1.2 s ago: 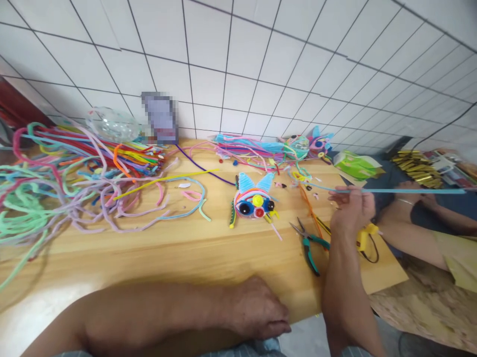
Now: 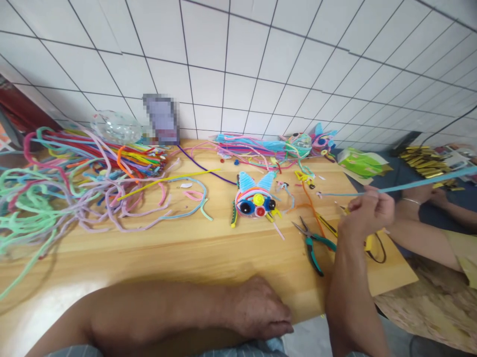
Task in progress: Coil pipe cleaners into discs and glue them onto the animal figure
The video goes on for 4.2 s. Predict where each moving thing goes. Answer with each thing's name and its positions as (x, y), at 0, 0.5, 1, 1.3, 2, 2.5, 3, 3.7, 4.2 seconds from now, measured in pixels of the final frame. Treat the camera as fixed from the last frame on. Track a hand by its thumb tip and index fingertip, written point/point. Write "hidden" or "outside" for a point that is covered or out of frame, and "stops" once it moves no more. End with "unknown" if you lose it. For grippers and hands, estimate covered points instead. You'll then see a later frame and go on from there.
light blue pipe cleaner: (391, 188) (358, 185) (344, 189) (344, 186) (345, 186) (350, 184) (352, 184) stops
right hand: (373, 192)/(366, 192) (353, 192)/(350, 188) (345, 191)/(338, 189) (342, 192)/(338, 187) (341, 190)/(338, 188) (345, 191)/(343, 187) (348, 191)/(345, 186) stops

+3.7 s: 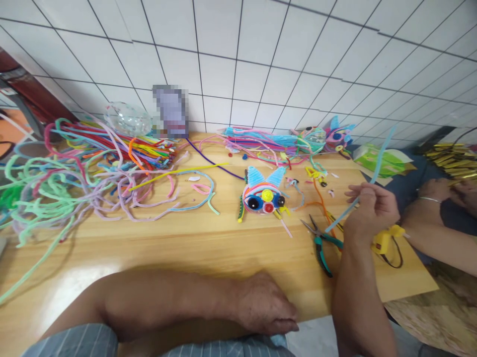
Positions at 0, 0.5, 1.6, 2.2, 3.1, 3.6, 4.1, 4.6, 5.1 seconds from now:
light blue pipe cleaner: (372, 183) (373, 183) (374, 185) (409, 215) (338, 290) (331, 279) (325, 190) hidden hidden
left hand: (293, 333)/(276, 320) (294, 333)/(278, 321) (292, 326)/(276, 318) (301, 316)/(292, 307) (268, 309)/(262, 311) (263, 285)/(258, 288) (262, 297)/(260, 300) stops
right hand: (366, 190)/(363, 185) (367, 189)/(364, 185) (362, 190)/(359, 185) (405, 225)/(398, 214) (312, 302)/(317, 281) (305, 278)/(313, 264) (331, 183)/(333, 177) (371, 188)/(362, 185) (329, 214)/(329, 216)

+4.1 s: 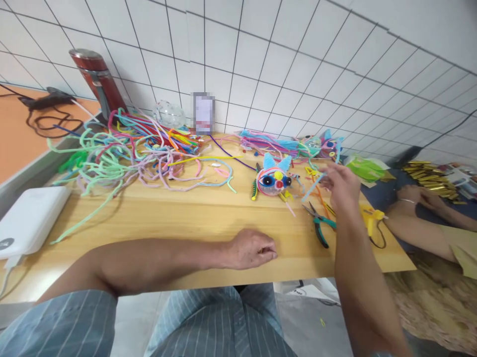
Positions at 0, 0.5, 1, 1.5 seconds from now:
orange pipe cleaner: (322, 198) (322, 198) (323, 199) (332, 174)
right hand: (327, 170)/(328, 166) (356, 176)/(349, 174) (325, 200)/(325, 202) (333, 176)/(329, 177)

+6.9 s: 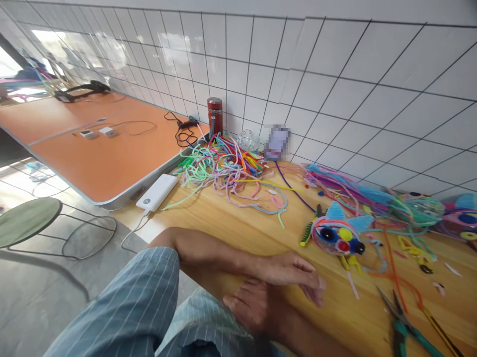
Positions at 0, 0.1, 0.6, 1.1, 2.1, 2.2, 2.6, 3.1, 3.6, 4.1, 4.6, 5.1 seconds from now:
red pipe cleaner: hidden hidden hidden hidden hidden hidden hidden hidden hidden hidden (261, 163) (271, 169)
red pipe cleaner: hidden hidden hidden hidden hidden hidden hidden hidden hidden hidden (259, 162) (269, 170)
left hand: (347, 275)/(329, 285) (341, 267)/(321, 277) (264, 155)/(268, 158) (259, 164)/(261, 159) (255, 165)/(259, 162) (255, 165)/(259, 162) (257, 166)/(260, 162) (255, 166)/(259, 162) (256, 166)/(260, 161) (254, 166)/(256, 160) stops

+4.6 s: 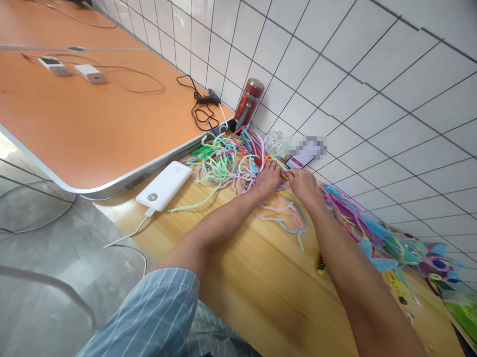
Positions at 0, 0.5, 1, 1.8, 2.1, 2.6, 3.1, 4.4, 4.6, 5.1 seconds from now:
red pipe cleaner: (285, 173) (302, 186) (318, 232) outside (319, 356) (306, 337) (400, 333) (364, 322) (355, 319) (333, 311)
red pipe cleaner: (285, 173) (302, 188) (322, 237) outside outside (353, 317) outside outside stops
left hand: (277, 173)/(279, 166) (276, 173)/(276, 164) (280, 168)/(285, 161) outside outside (362, 333)/(326, 330) (321, 239)/(311, 254) (314, 310)/(304, 288) (304, 311)/(297, 301) (323, 309)/(314, 305)
right hand: (289, 173)/(286, 175) (321, 198)/(316, 201) unknown

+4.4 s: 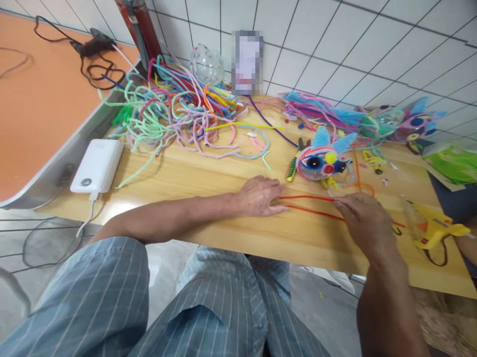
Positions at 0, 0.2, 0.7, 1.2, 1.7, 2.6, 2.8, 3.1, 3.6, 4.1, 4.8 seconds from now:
red pipe cleaner: (328, 199) (320, 200) (298, 203) (316, 211) (331, 224) (318, 213) (327, 219) (328, 224) (330, 223) (330, 218) (317, 217)
left hand: (286, 210)/(277, 199) (279, 214)/(274, 211) (289, 204)/(285, 206) (287, 209)/(283, 213) (289, 206)/(282, 211) (289, 214)/(283, 214) (289, 211)/(280, 214) (291, 213)/(276, 215) (292, 214)/(283, 214) (286, 211)/(279, 210) (290, 187)/(282, 189)

